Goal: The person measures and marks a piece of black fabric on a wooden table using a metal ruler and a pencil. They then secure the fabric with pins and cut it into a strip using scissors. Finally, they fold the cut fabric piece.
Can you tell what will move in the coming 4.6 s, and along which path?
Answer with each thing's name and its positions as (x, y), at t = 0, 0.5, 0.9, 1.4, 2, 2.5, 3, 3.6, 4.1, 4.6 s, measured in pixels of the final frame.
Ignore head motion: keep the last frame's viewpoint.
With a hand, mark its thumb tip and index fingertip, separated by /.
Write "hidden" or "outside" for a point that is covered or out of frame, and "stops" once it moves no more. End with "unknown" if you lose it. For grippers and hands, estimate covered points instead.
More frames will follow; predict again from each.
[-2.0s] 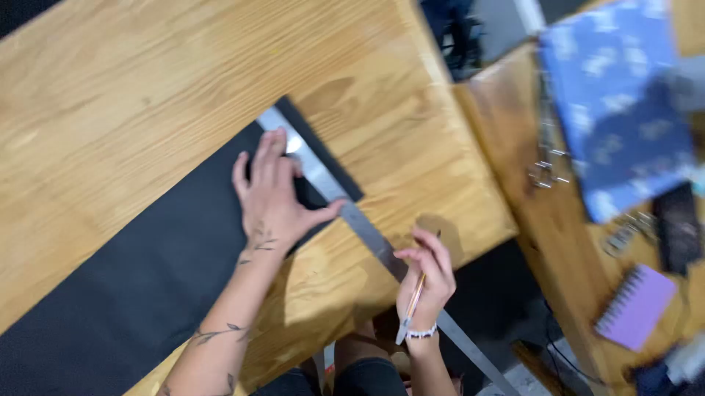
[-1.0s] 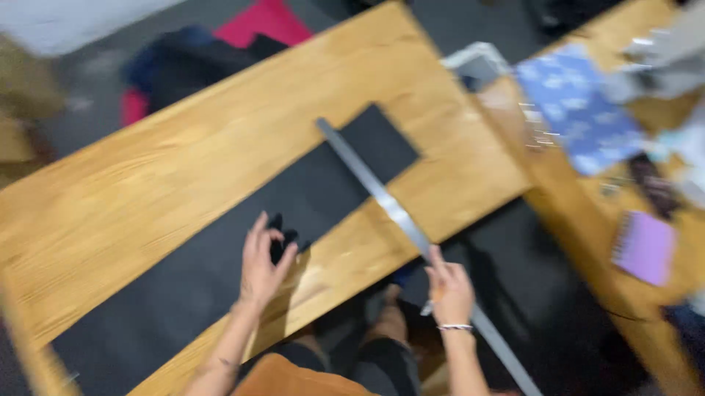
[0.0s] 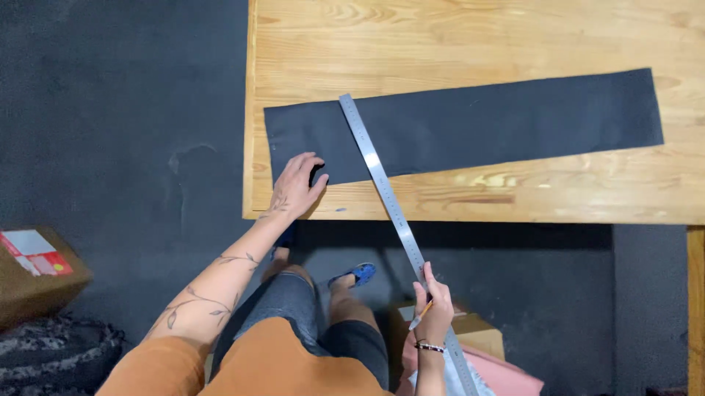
long metal ruler: (413, 253) (325, 251) (315, 241) (315, 236) (299, 213) (304, 208) (302, 204) (304, 208) (308, 216) (325, 248)
orange pencil with clear cap: (422, 314) (328, 332) (317, 339) (321, 336) (337, 236) (342, 193) (342, 193) (340, 192) (332, 216) (310, 289)
left hand: (324, 175)/(321, 162) (308, 163)/(304, 133) (311, 170)/(296, 131) (310, 171)/(295, 125) (304, 179)/(294, 122) (301, 180)/(298, 120) (299, 177)/(296, 119) (299, 180)/(296, 119) (306, 180)/(297, 126) (312, 182)/(301, 130)
right hand: (418, 284)/(428, 264) (337, 300)/(348, 283) (325, 308)/(340, 292) (326, 309)/(341, 292) (334, 208)/(340, 207) (324, 173)/(328, 172) (325, 173)/(328, 173) (322, 171)/(324, 170) (346, 196)/(336, 189) (320, 270)/(333, 246)

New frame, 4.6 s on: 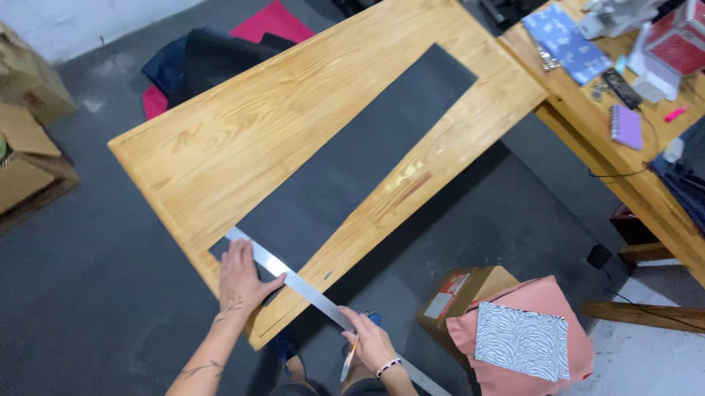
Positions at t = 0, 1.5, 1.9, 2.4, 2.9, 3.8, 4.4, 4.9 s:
long metal ruler: (336, 315) (406, 165) (399, 162) (383, 177) (411, 150) stops
orange pencil with clear cap: (350, 356) (383, 205) (394, 200) (506, 114) (492, 112) (501, 110) stops
long black fabric strip: (347, 174) (379, 146) (401, 136) stops
left hand: (287, 274)/(249, 243) (395, 141)/(386, 118) (396, 114)/(384, 108) (356, 200)/(333, 208) (362, 194)/(332, 200) (344, 207)/(333, 200) stops
right hand: (345, 335)/(340, 308) (372, 191)/(371, 190) (376, 184)/(367, 182) (506, 103)/(497, 97) (485, 109)/(480, 91) (490, 107)/(490, 96) (494, 106)/(502, 92) (493, 107)/(500, 93)

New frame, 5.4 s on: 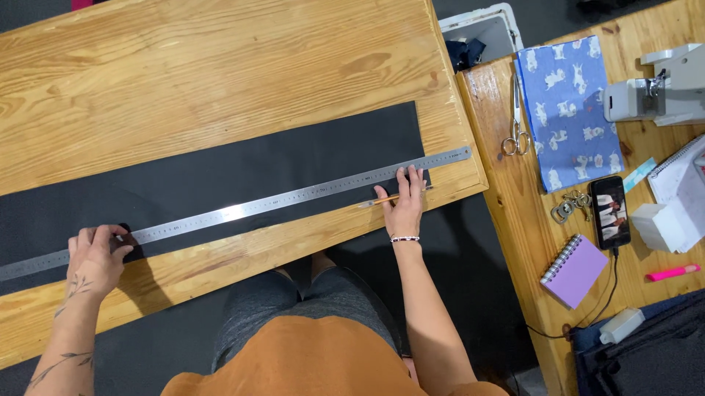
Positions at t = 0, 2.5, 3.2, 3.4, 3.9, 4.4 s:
long metal ruler: (224, 216) (238, 215) (179, 227) (181, 227) (188, 224) (224, 215)
orange pencil with clear cap: (393, 197) (396, 200) (397, 199) (394, 200) (395, 199) (286, 164)
left hand: (126, 246)/(123, 233) (89, 265)/(48, 263) (131, 243)/(39, 265) (129, 243)/(35, 266) stops
right hand: (377, 188)/(399, 170) (401, 183)/(411, 175) (390, 188)/(399, 176) (388, 187)/(398, 176) (388, 186)/(396, 176) (274, 149)/(283, 137)

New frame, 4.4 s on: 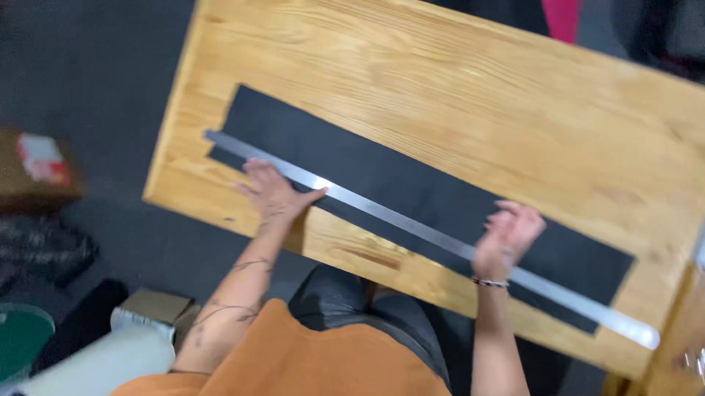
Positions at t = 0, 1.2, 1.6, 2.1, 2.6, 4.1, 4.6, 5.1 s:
long metal ruler: (413, 227) (292, 188) (300, 187) (329, 194) (288, 190) (407, 223) (412, 226) (398, 223)
orange pencil with clear cap: (507, 233) (221, 115) (225, 118) (310, 154) (217, 111) (439, 225) (383, 194) (529, 269)
left hand: (326, 195)/(262, 161) (243, 167)/(232, 156) (264, 171)/(238, 156) (318, 187)/(253, 155) (252, 162)/(236, 154) (334, 188)/(269, 157) (334, 187)/(266, 159) (324, 187)/(253, 157)
right hand: (509, 215)/(523, 211) (210, 120)/(215, 116) (216, 123)/(219, 120) (301, 163)/(307, 159) (206, 119)/(211, 115) (428, 223)/(428, 222) (381, 199)/(381, 196) (515, 261)/(520, 264)

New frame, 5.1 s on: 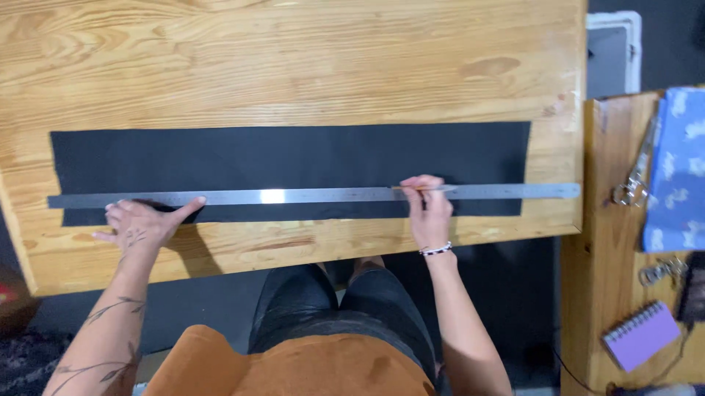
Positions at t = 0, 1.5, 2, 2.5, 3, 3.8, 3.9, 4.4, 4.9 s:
orange pencil with clear cap: (424, 188) (539, 169) (380, 173) (370, 175) (542, 183) (560, 183) (561, 182) (558, 180) (400, 171)
left hand: (205, 200)/(115, 205) (470, 250)/(473, 195) (456, 225)/(470, 195) (451, 224)/(464, 195) (445, 230)/(474, 195) (438, 238)/(474, 196) (441, 236)/(473, 194) (440, 243)/(473, 195) (456, 227)/(466, 203)
right hand: (410, 186)/(413, 187) (488, 195)/(525, 194) (362, 180)/(369, 173) (358, 185)/(359, 178) (522, 187)/(524, 182) (541, 187)/(543, 183) (544, 185)/(547, 181) (540, 185)/(543, 181) (408, 184)/(404, 168)

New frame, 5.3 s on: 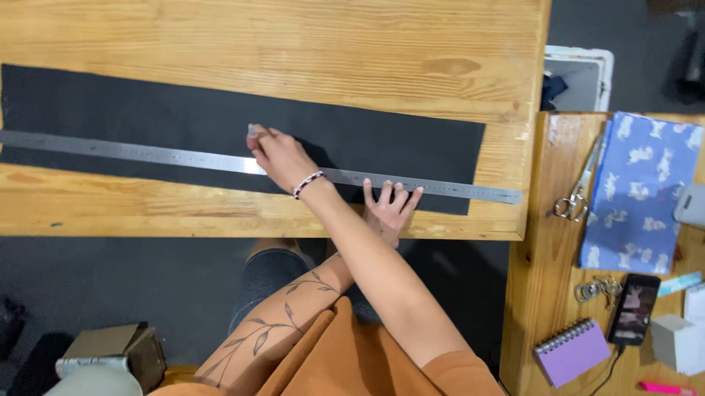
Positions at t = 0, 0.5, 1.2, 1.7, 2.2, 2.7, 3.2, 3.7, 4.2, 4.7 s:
long metal ruler: (253, 166) (252, 165) (267, 174) (275, 134) (271, 62) (330, 71) stops
orange pencil with clear cap: (253, 137) (498, 179) (469, 204) (477, 186) (452, 89) (494, 168) (495, 179) stops
small translucent white plastic container: outside outside outside outside outside outside outside outside outside (508, 280)
left hand: (391, 229)/(418, 192) (391, 244)/(421, 190) (322, 200)/(329, 182) (330, 156)/(335, 136) (334, 132)/(329, 100) (252, 180)/(207, 141) (299, 180)/(275, 143) (360, 212)/(358, 184) (368, 223)/(370, 200) (388, 246)/(406, 207)
right hand: (252, 153)/(253, 143) (481, 183)/(480, 180) (460, 221)/(469, 203) (478, 186)/(482, 170) (460, 99)/(465, 83) (484, 178)/(496, 157) (580, 268)/(563, 270) (556, 327)/(553, 328) outside (497, 286)/(519, 283)

